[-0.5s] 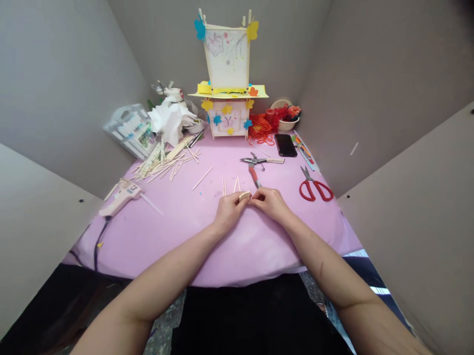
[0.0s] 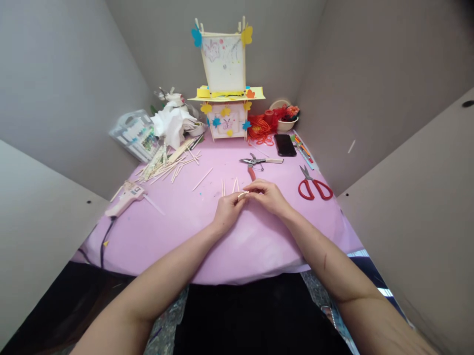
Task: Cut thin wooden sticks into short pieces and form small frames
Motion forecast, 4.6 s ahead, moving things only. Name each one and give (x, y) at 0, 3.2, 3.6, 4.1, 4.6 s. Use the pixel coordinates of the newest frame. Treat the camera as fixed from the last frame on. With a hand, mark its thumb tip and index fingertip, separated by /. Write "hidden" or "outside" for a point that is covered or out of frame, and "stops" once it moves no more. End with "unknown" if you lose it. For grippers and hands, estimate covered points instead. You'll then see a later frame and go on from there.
flat bundle of short wooden sticks: (243, 195) (205, 182) stops
left hand: (247, 199)/(250, 199) (211, 178)/(214, 177) (214, 178)/(218, 182) (214, 179)/(218, 185) (215, 180)/(218, 189)
right hand: (246, 194)/(243, 191) (213, 175)/(205, 173) (213, 175)/(211, 176) (212, 177)/(209, 179) (210, 179)/(209, 180)

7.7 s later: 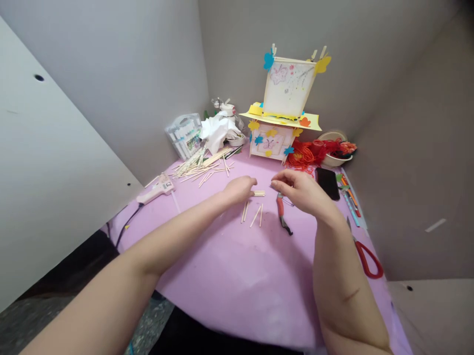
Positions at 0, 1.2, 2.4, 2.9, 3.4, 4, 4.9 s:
small bunch of short wooden sticks: (252, 213) (251, 205) (246, 201) (250, 212) (252, 214) stops
left hand: (252, 192)/(254, 187) (251, 214)/(258, 216) (252, 203)/(256, 203) (256, 217)/(263, 214) (258, 221)/(264, 224) (258, 220)/(256, 225) (256, 223)/(259, 223)
right hand: (274, 184)/(274, 188) (251, 216)/(248, 210) (251, 209)/(249, 213) (254, 213)/(249, 211) (252, 217)/(249, 214) (254, 218)/(253, 208) (257, 217)/(255, 210)

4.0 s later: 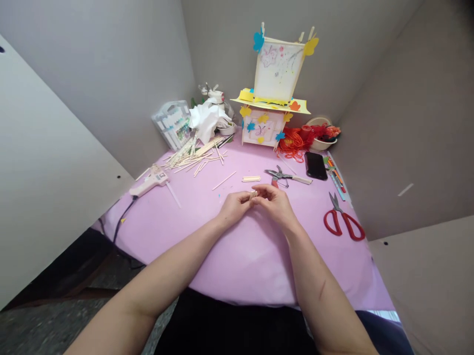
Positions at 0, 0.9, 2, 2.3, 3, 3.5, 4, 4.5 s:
short wooden stick: hidden hidden hidden hidden hidden hidden (223, 156) (233, 158)
left hand: (257, 201)/(255, 206) (255, 204)/(257, 204) (254, 206)/(255, 210) (254, 206)/(255, 211) (252, 204)/(254, 211) (253, 203)/(254, 185) (253, 205)/(261, 202) (253, 203)/(260, 200)
right hand: (253, 198)/(252, 190) (256, 198)/(253, 192) (246, 174)/(249, 172) (243, 162)/(245, 164) (250, 199)/(248, 199) (252, 196)/(251, 192) (225, 157)/(226, 159) (236, 162)/(234, 164)

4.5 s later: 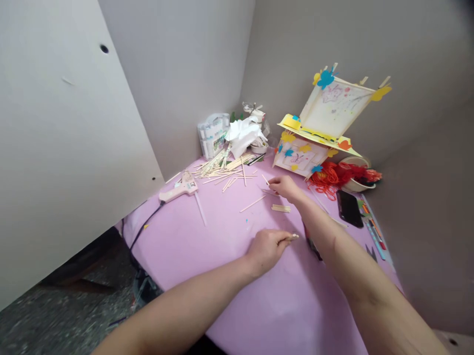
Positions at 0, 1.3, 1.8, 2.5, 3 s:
small bunch of short wooden sticks: (293, 237) (291, 236) (292, 236) (283, 221) (284, 228)
short wooden stick: hidden hidden (226, 185) (295, 224) (287, 229)
left hand: (291, 241)/(299, 239) (286, 238)/(294, 240) (282, 238)/(292, 238) (285, 227)/(289, 229) (288, 234)/(291, 231)
right hand: (272, 187)/(268, 187) (277, 185)/(275, 186) (230, 181)/(232, 184) (293, 228)/(293, 230) (285, 236)/(283, 239)

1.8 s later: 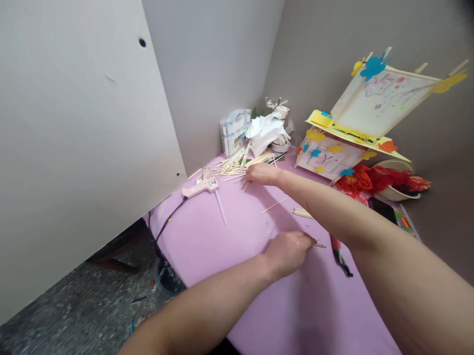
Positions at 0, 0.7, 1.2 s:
small bunch of short wooden sticks: (318, 245) (309, 227) (309, 234)
short wooden stick: (245, 183) (323, 231) (313, 235)
left hand: (307, 245)/(318, 246) (312, 234)/(316, 237) (314, 242)/(318, 239)
right hand: (250, 179)/(252, 182) (321, 236)/(320, 237) (309, 243)/(307, 246)

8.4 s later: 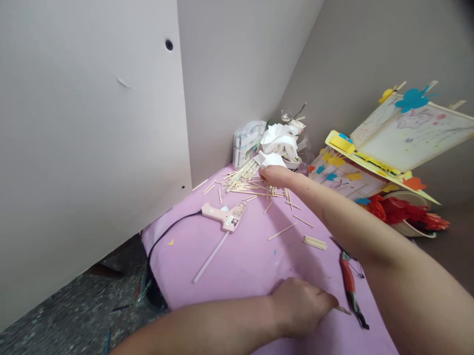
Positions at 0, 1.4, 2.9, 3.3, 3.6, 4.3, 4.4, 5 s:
small bunch of short wooden sticks: (341, 310) (326, 276) (328, 279) (325, 277) (317, 261) (320, 269) stops
short wooden stick: hidden hidden (280, 192) (308, 201) (342, 274) (326, 273) (327, 272) hidden
left hand: (327, 320)/(340, 311) (330, 288)/(332, 285) (323, 286)/(321, 291) (327, 282)/(319, 290) (322, 272)/(319, 272) (327, 282)/(324, 280) (327, 282)/(326, 281) (324, 283)/(317, 287)
right hand: (262, 180)/(261, 181) (325, 286)/(319, 283) (285, 197)/(285, 198) (321, 213)/(317, 215) (340, 281)/(335, 279) (325, 284)/(317, 279) (325, 284)/(318, 279) (352, 263)/(346, 258)

